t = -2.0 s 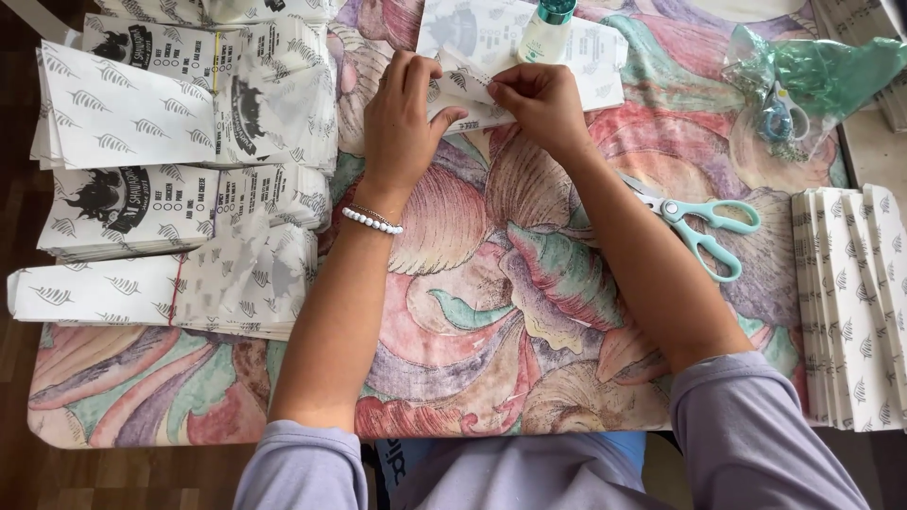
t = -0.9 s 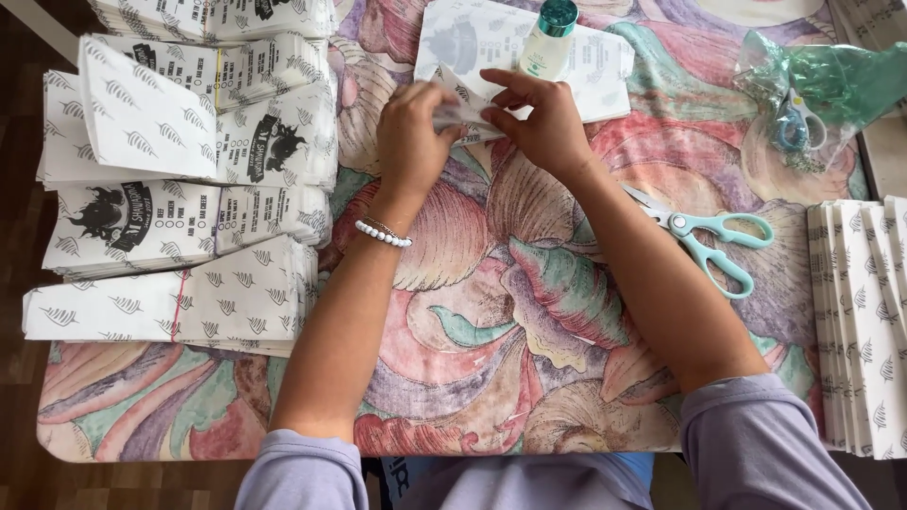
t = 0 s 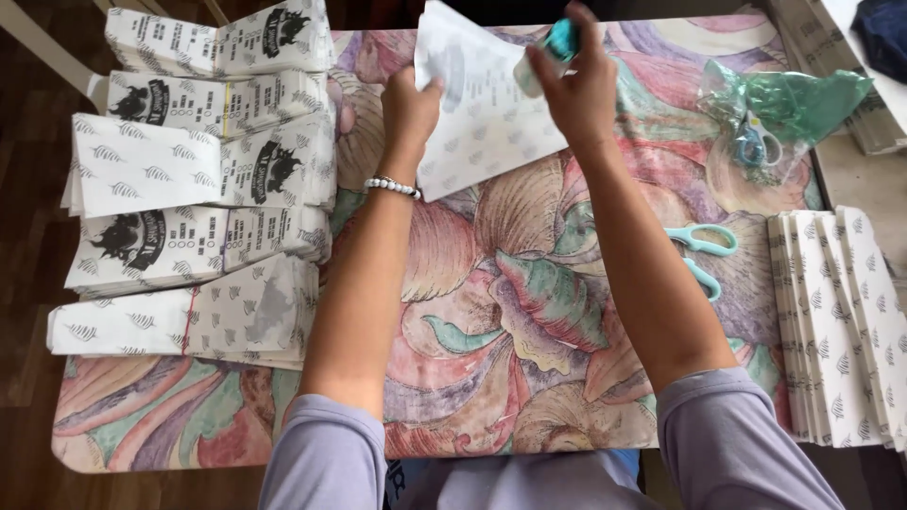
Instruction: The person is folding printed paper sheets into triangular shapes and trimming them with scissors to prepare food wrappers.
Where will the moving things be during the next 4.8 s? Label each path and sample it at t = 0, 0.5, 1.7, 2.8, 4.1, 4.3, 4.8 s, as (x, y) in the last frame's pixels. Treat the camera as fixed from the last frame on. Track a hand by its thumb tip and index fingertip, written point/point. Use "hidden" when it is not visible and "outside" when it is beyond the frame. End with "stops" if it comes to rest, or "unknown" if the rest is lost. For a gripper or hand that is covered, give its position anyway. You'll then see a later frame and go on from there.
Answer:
glue bottle with teal cap: (546, 60) (518, 121) stops
printed paper sheet: (479, 106) (394, 122) (525, 309) (567, 336) (535, 336) (539, 329) (544, 327)
left hand: (438, 83)/(433, 84) (307, 122)/(295, 116) (434, 329)/(433, 312) (459, 350)/(465, 344) (448, 347)/(455, 332) (427, 342)/(430, 333) (427, 347)/(432, 337)
right hand: (531, 54)/(560, 18) (538, 79)/(574, 3) (616, 318)/(710, 268) (646, 343)/(718, 306) (601, 307)/(602, 304) (615, 361)/(685, 265) (612, 326)/(640, 297)

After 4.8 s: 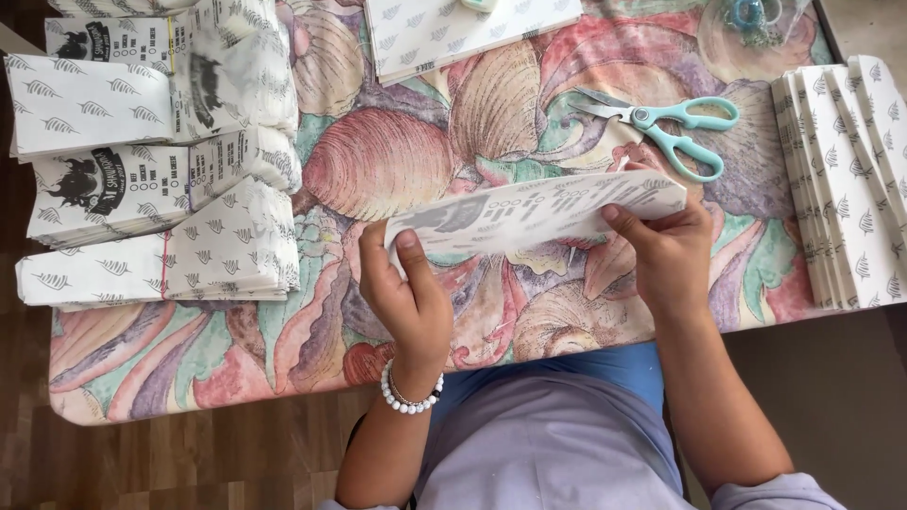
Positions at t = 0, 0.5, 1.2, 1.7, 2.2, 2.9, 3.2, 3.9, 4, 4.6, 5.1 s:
printed paper sheet: (527, 210) (546, 205) (506, 217) (530, 269) (528, 271) (525, 272) (526, 276) (538, 270) stops
left hand: (400, 237)/(406, 229) (450, 241)/(430, 231) (449, 244)/(429, 233) (446, 207)/(430, 170) (446, 189)/(446, 197) (434, 197)/(437, 205) (433, 210)/(459, 189) (446, 230)/(474, 190) (441, 231)/(480, 191) (460, 234)/(493, 193) (463, 232)/(492, 192)
right hand: (604, 206)/(632, 171) (608, 212)/(636, 187) (573, 168)/(572, 167) (515, 184)/(515, 182) (514, 188)/(509, 189) (512, 197)/(495, 198) (512, 195)/(496, 203) (615, 185)/(551, 181) (609, 190)/(540, 185) (585, 196)/(535, 192) (607, 194)/(601, 198)

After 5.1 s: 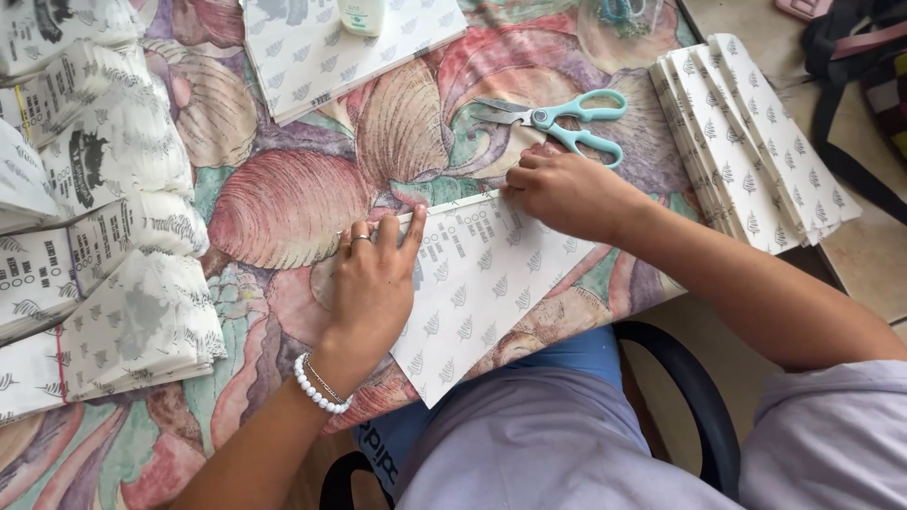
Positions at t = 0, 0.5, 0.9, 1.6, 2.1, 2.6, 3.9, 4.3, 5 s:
printed paper sheet: (479, 276) (480, 281) (474, 280) (478, 279) (490, 277) (437, 169) (476, 241) (505, 258) (495, 259)
left hand: (397, 258)/(418, 213) (396, 259)/(418, 214) (390, 253)/(417, 217) (390, 256)/(418, 220) (480, 219)/(472, 194) (384, 213)/(376, 202) (371, 280)/(378, 269) (412, 331)/(417, 319) (416, 337)/(419, 327)
right hand: (529, 194)/(524, 199) (513, 183)/(506, 189) (516, 209)/(510, 207) (545, 198)/(537, 198) (596, 170)/(597, 137) (504, 197)/(507, 169) (458, 348)/(449, 335) (457, 345)/(450, 332) (476, 309)/(473, 310)

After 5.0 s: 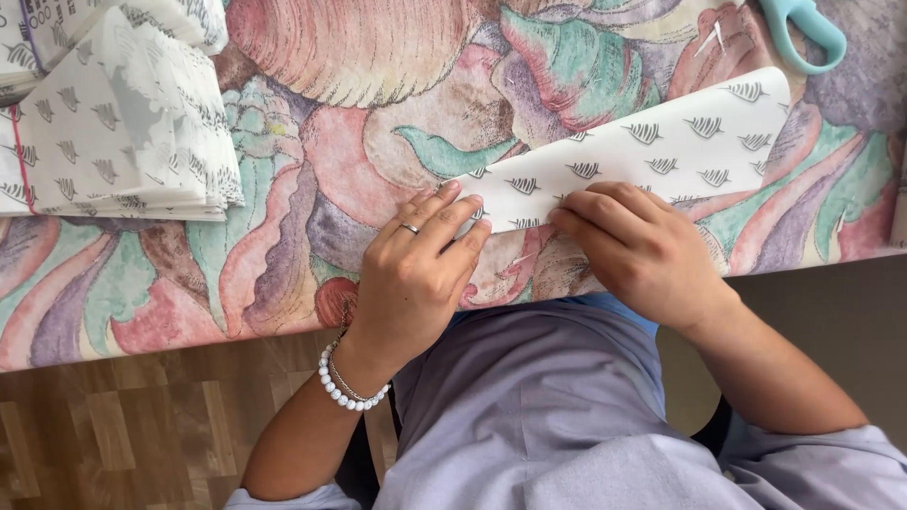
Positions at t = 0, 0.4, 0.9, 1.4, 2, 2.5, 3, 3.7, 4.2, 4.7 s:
printed paper sheet: (624, 160) (629, 162) (623, 161) (631, 146) (602, 162) (625, 153) (622, 142) (615, 158) (619, 199) (694, 201)
left hand: (482, 236)/(489, 225) (479, 232)/(483, 228) (480, 232)/(481, 233) (477, 234)/(482, 234) (454, 239)/(537, 208) (492, 225)/(536, 212) (485, 233)/(529, 217) (504, 206)/(529, 179) (538, 196)/(522, 196) (642, 202)/(639, 173)
right hand: (576, 222)/(563, 221) (611, 220)/(591, 211) (642, 211)/(621, 203) (552, 197)/(515, 157) (672, 127)/(669, 97) (700, 189)/(670, 187) (618, 203)/(604, 151) (677, 89)/(685, 78) (644, 172)/(661, 170) (712, 199)/(728, 182)

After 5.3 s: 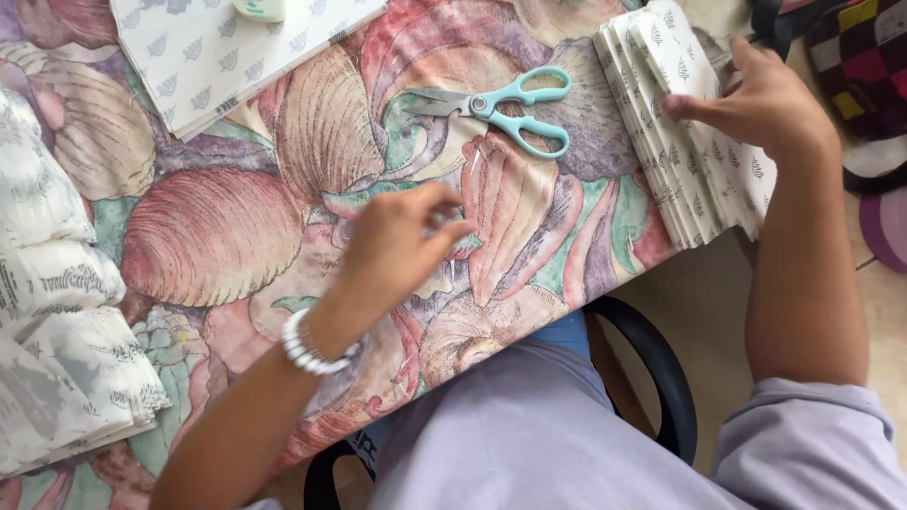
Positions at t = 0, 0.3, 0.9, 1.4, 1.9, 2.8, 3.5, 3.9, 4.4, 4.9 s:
stack of folded paper wrappers: (685, 135) (685, 140) (673, 154) (561, 100) (387, 303) (390, 285) (344, 276) (336, 289) (350, 279) (356, 285)
folded leaf-print wrapper: hidden hidden hidden (742, 146) (650, 166) (577, 179) (387, 212) (349, 189) stops
left hand: (471, 227)/(468, 206) (649, 176)/(623, 149) (682, 150)/(649, 139) (614, 166)/(568, 113) (344, 268)/(376, 254) (365, 305)/(362, 260) (278, 276)/(272, 259) (275, 285)/(271, 267) (298, 278)/(294, 260) (311, 302)/(311, 265)
right hand: (663, 103)/(745, 34) (650, 100)/(704, 58) (668, 103)/(706, 91) (601, 157)/(604, 102) (633, 131)/(683, 84) (565, 176)/(566, 144) (384, 175)/(368, 128) (401, 183)/(368, 140) (388, 232)/(375, 197) (406, 245)/(379, 208)

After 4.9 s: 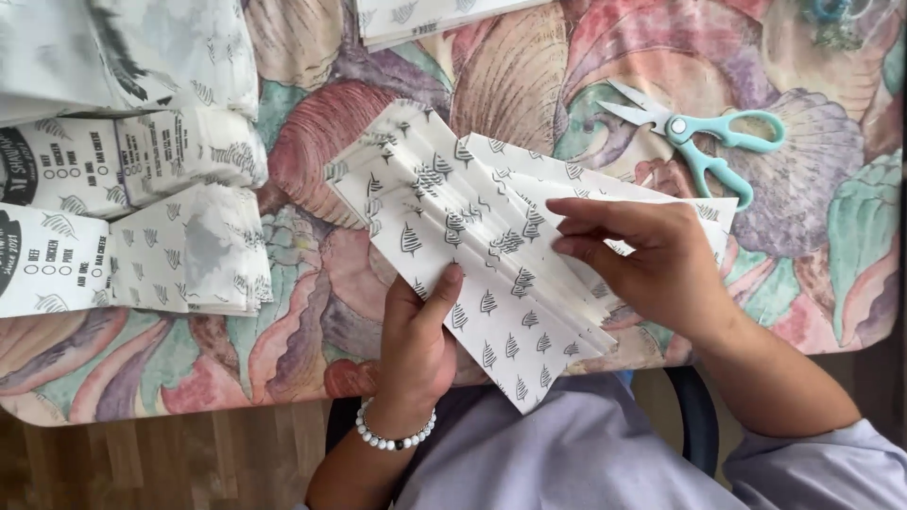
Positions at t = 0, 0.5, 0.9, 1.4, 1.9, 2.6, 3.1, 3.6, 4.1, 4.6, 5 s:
stack of folded paper wrappers: (465, 255) (471, 255) (479, 262) (480, 260) (485, 262) (479, 271) (469, 278) (443, 284) (440, 281) stops
folded leaf-print wrapper: hidden hidden hidden hidden hidden (551, 222) (565, 219) (578, 213) (562, 207) (611, 195) (619, 205)
left hand: (455, 272)/(454, 230) (458, 269)/(456, 226) (458, 259)/(446, 214) (453, 253)/(441, 212) (449, 257)/(442, 217) (456, 263)/(449, 224) (437, 258)/(434, 235) (411, 281)/(403, 244) (401, 282)/(384, 240) (395, 283)/(388, 245) (397, 284)/(388, 246)
right hand: (564, 253)/(555, 207) (549, 254)/(541, 196) (559, 244)/(560, 169) (559, 247)/(562, 157) (550, 252)/(549, 173) (572, 242)/(572, 166) (603, 196)/(593, 168) (609, 174)/(595, 148) (563, 225)/(581, 149) (628, 152)/(629, 153) (646, 176)/(635, 153)

